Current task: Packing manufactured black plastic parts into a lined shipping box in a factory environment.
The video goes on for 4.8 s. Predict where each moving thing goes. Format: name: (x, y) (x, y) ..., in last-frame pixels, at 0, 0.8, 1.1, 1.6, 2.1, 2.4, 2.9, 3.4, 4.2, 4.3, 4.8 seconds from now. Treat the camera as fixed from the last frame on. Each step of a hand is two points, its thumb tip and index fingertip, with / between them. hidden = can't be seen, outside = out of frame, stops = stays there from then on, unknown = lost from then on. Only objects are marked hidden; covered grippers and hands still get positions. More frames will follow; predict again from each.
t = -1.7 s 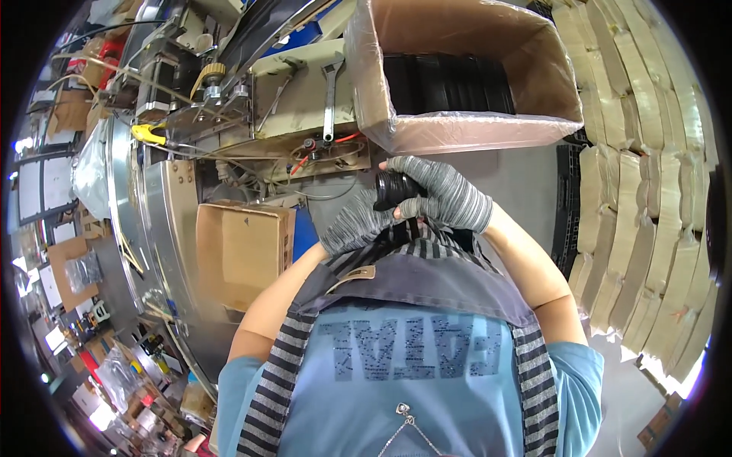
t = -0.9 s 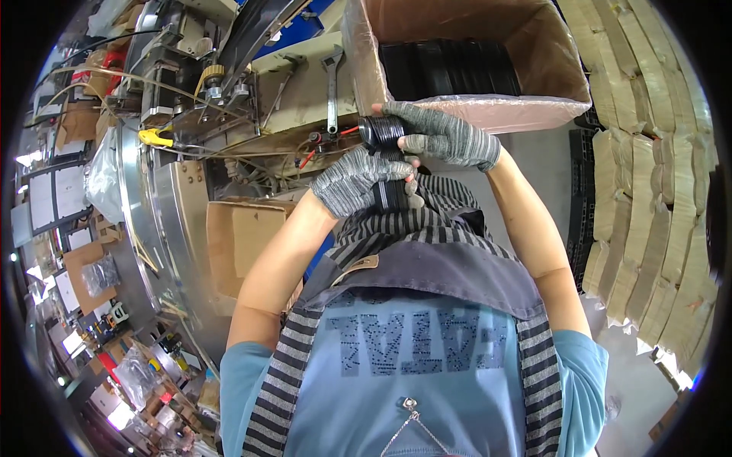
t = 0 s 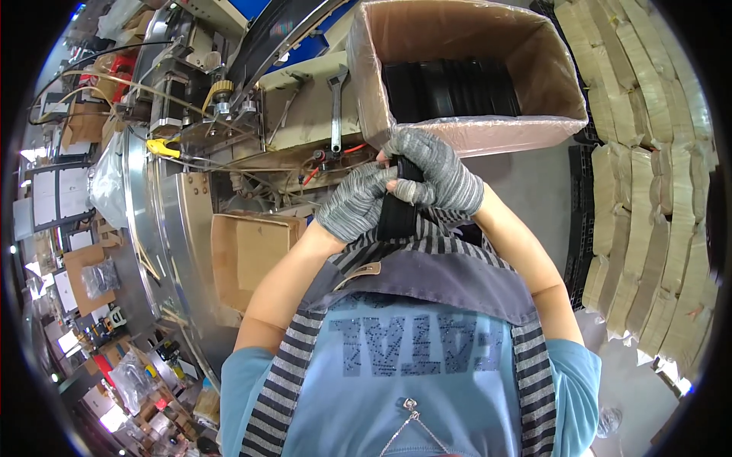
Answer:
stack of black plastic parts: (400, 197) hidden hidden outside outside hidden hidden hidden hidden hidden hidden

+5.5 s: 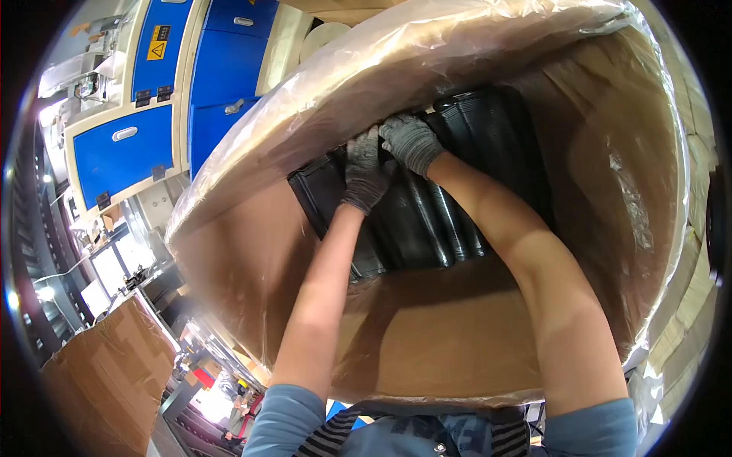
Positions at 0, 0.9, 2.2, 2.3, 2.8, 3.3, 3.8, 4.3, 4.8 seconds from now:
stack of black plastic parts: (383, 171) (387, 175) (354, 235) (353, 269) hidden hidden hidden hidden hidden
left hand: (391, 160)/(372, 127) (406, 188)/(396, 132) (355, 189)/(387, 174) (344, 219)/(395, 208) unknown
right hand: (385, 139)/(382, 132) (429, 219)/(416, 200) (422, 196)/(417, 187) (418, 171)/(413, 162) unknown

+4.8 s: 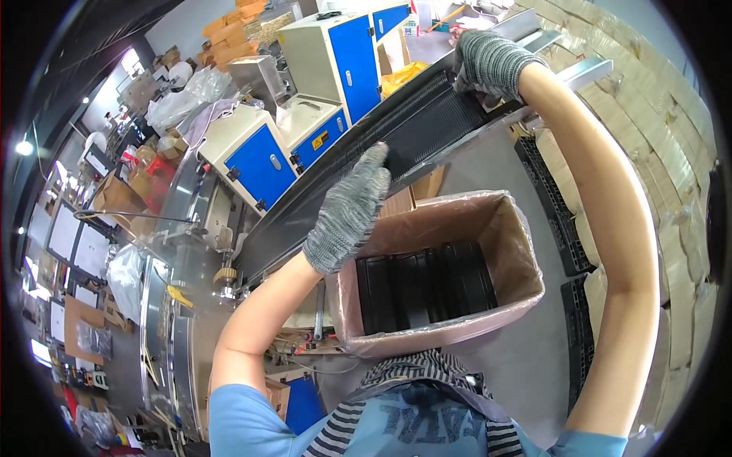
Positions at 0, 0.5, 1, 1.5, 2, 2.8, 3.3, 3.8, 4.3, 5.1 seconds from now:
stack of black plastic parts: hidden hidden (403, 315) (410, 322) (411, 322) (379, 335) (537, 55) (510, 74) (485, 87) hidden
left hand: (381, 185)/(387, 156) (406, 270)/(410, 249) (410, 314)/(411, 283) (426, 318)/(425, 285) (425, 317)/(424, 286) (405, 270)/(419, 283) (512, 51)/(518, 70) (491, 44)/(490, 41) (452, 107)/(455, 98) (422, 330)/(429, 304)
right hand: (460, 89)/(465, 78) (458, 144)/(455, 133) (452, 322)/(442, 315) (427, 343)/(419, 334) (433, 344)/(419, 331) (473, 237)/(476, 227) outside (534, 48)/(537, 45) (508, 60)/(501, 53) (540, 325)/(544, 319)

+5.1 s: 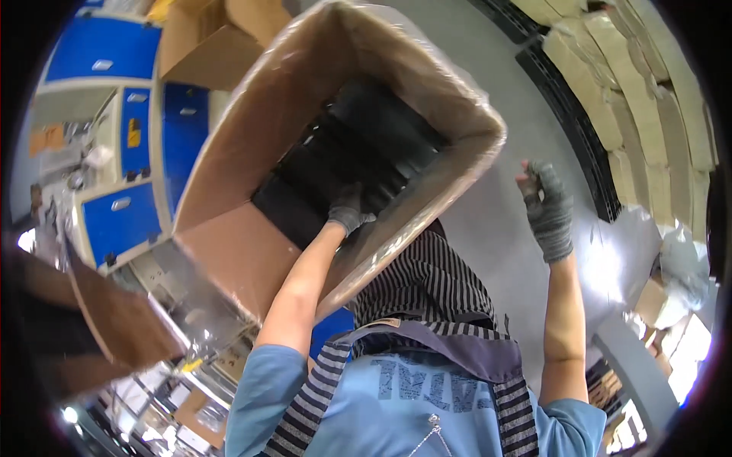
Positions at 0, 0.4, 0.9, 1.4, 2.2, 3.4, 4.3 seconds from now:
left hand: (370, 217)/(356, 182) (362, 210)/(357, 185) (303, 196)/(289, 171) unknown
right hand: (519, 182)/(521, 170) (522, 203)/(524, 191) (483, 223)/(483, 206) unknown

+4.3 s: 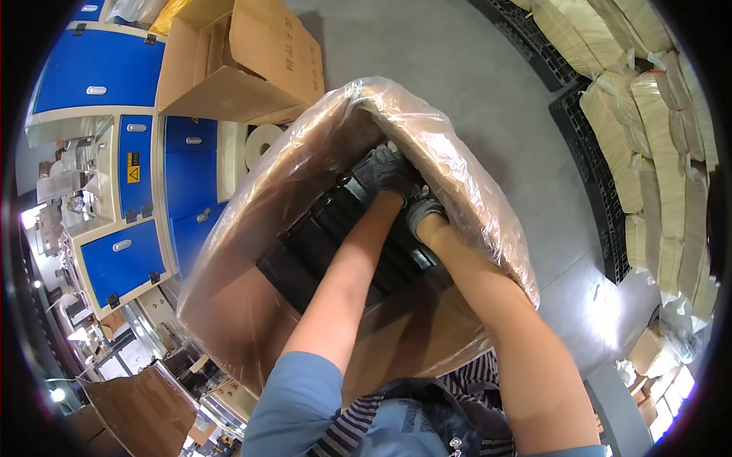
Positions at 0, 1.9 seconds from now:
stack of black plastic parts: (383, 181) (319, 361)
left hand: (427, 190)/(398, 151) (300, 316)/(298, 280)
right hand: (410, 212)/(412, 198) (308, 370)/(299, 350)

